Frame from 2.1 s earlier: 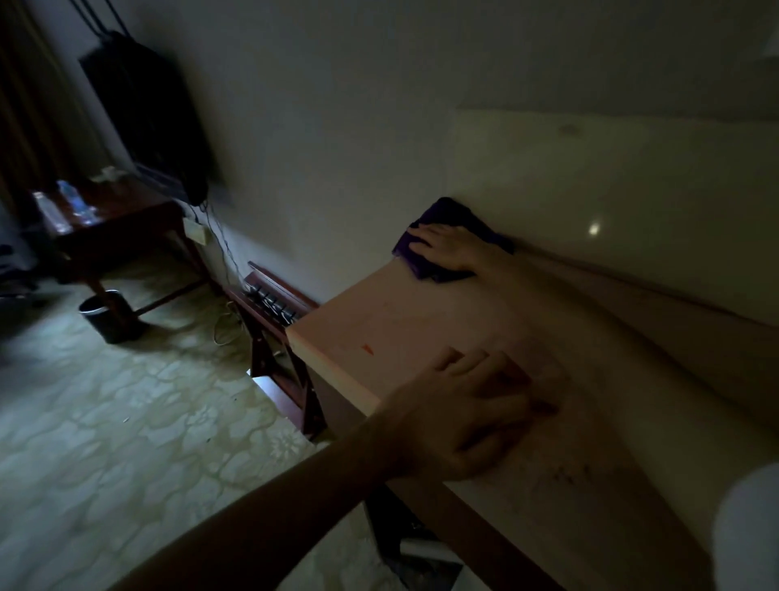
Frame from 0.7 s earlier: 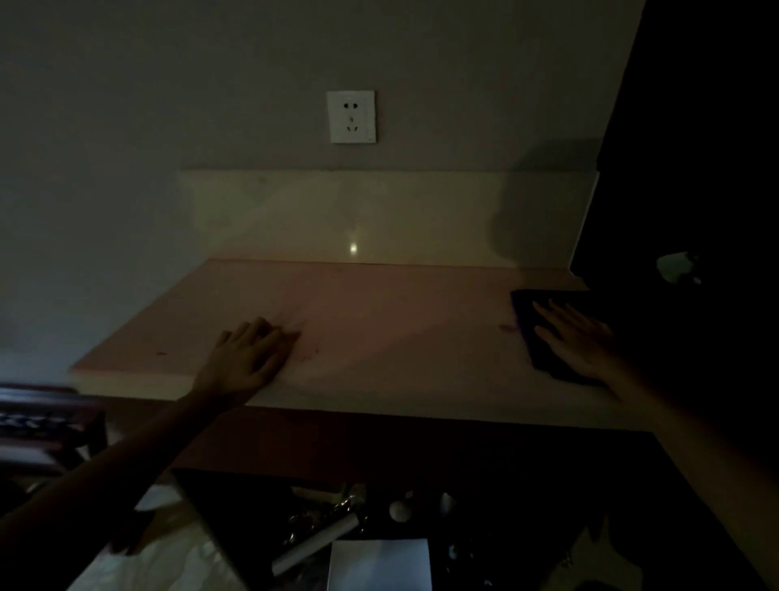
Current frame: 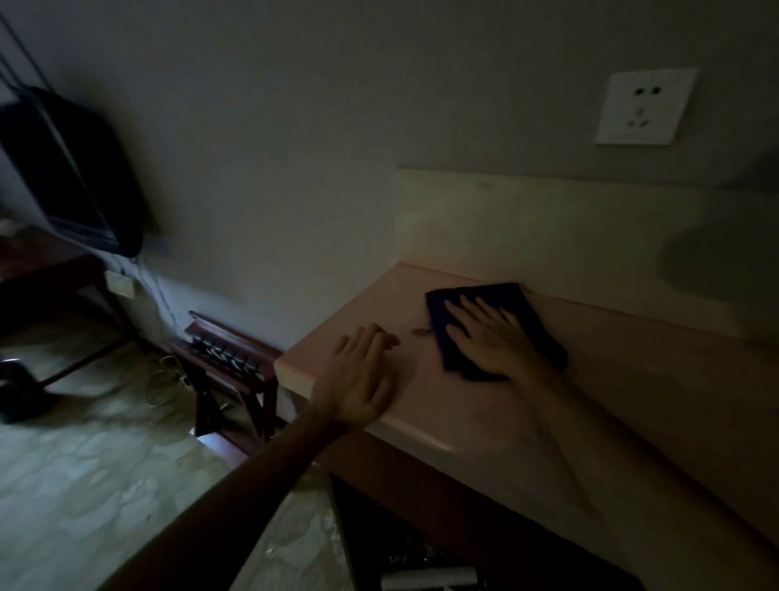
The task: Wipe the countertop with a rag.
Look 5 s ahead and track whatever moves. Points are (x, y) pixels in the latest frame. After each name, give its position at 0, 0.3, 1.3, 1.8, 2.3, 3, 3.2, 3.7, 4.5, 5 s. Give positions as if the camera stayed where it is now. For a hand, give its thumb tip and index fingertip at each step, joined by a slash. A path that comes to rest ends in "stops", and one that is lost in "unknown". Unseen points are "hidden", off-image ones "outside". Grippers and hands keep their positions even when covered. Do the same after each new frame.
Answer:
dark purple rag: (489, 330) (384, 304) outside (691, 482) (318, 347) (685, 450) outside outside outside hidden
left hand: (396, 366)/(394, 349) (388, 363)/(384, 360) (487, 425)/(488, 399) (356, 376)/(369, 369) (241, 317)/(249, 309) (488, 371)/(493, 357) (601, 441)/(591, 410) (640, 471)/(624, 438) outside outside
right hand: (451, 322)/(449, 301) (353, 308)/(343, 291) outside (619, 433)/(622, 392) (276, 336)/(295, 317) (622, 438)/(612, 389) outside outside outside outside

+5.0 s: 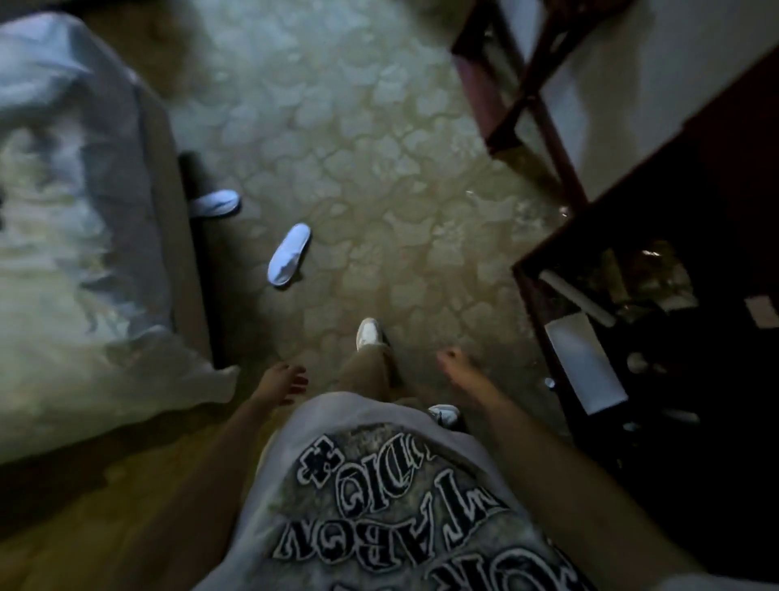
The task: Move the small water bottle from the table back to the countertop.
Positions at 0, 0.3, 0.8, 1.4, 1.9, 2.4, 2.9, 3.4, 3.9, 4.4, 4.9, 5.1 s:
right hand: (439, 359)/(440, 367) (388, 234)/(389, 240) (390, 159)/(393, 173) outside outside outside outside outside outside outside outside outside

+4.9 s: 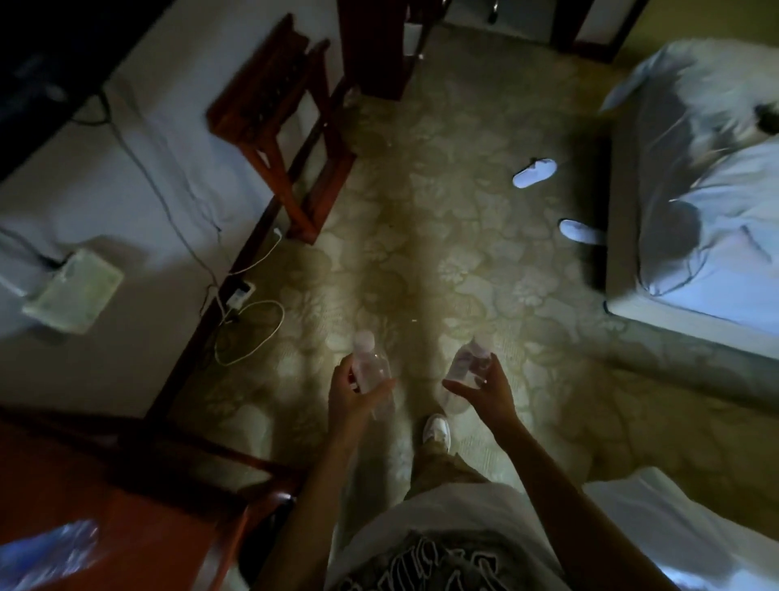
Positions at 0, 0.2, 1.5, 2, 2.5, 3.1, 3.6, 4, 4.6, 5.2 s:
small white-capped water bottle: (371, 372) (418, 276) outside outside outside outside outside outside outside outside
small white-capped water bottle: (465, 372) (508, 274) outside outside outside outside outside outside stops
left hand: (399, 379)/(368, 356) (444, 284)/(410, 269) outside outside outside outside outside outside outside outside
right hand: (444, 385)/(466, 358) (485, 286)/(505, 267) outside outside outside outside outside outside outside outside

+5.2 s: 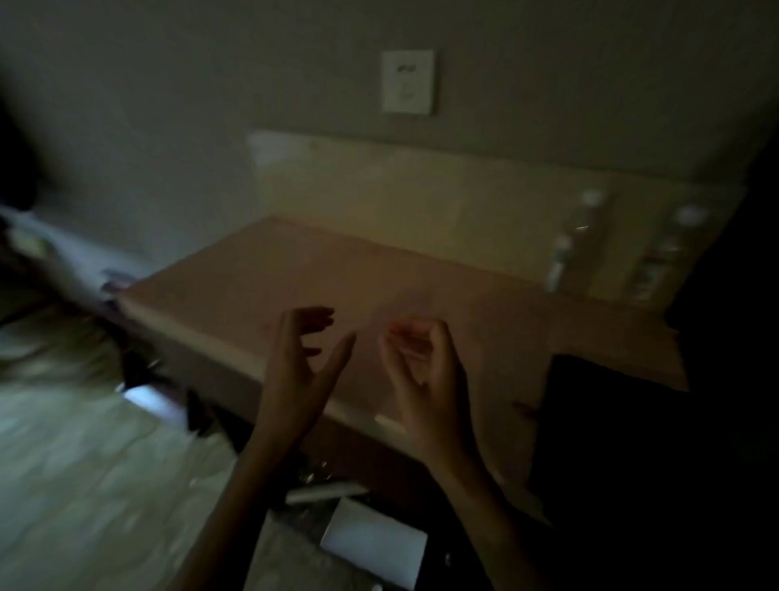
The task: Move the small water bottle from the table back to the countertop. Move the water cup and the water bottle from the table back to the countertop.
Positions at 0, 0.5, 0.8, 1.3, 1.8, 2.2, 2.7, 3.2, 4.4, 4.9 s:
left hand: (352, 338)/(329, 314) outside outside outside outside outside outside outside outside unknown
right hand: (382, 343)/(393, 326) outside outside (140, 559)/(151, 560) outside outside outside outside outside outside

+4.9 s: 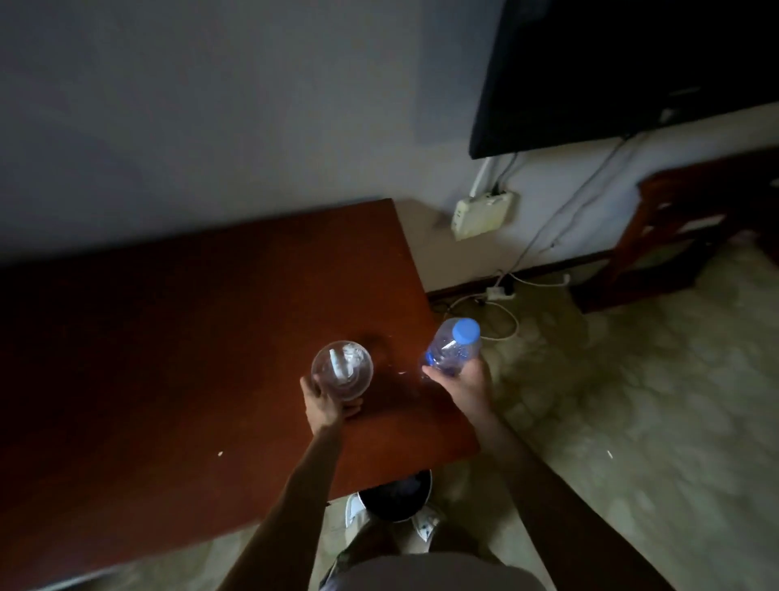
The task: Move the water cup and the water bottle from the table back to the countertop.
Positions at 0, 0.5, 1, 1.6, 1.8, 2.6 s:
blue-capped water bottle: (450, 349) (631, 480) outside outside outside outside
clear plastic cup: (412, 381) (488, 390) (723, 450) outside outside outside
right hand: (426, 374)/(442, 357) (585, 477)/(618, 477) outside outside outside outside

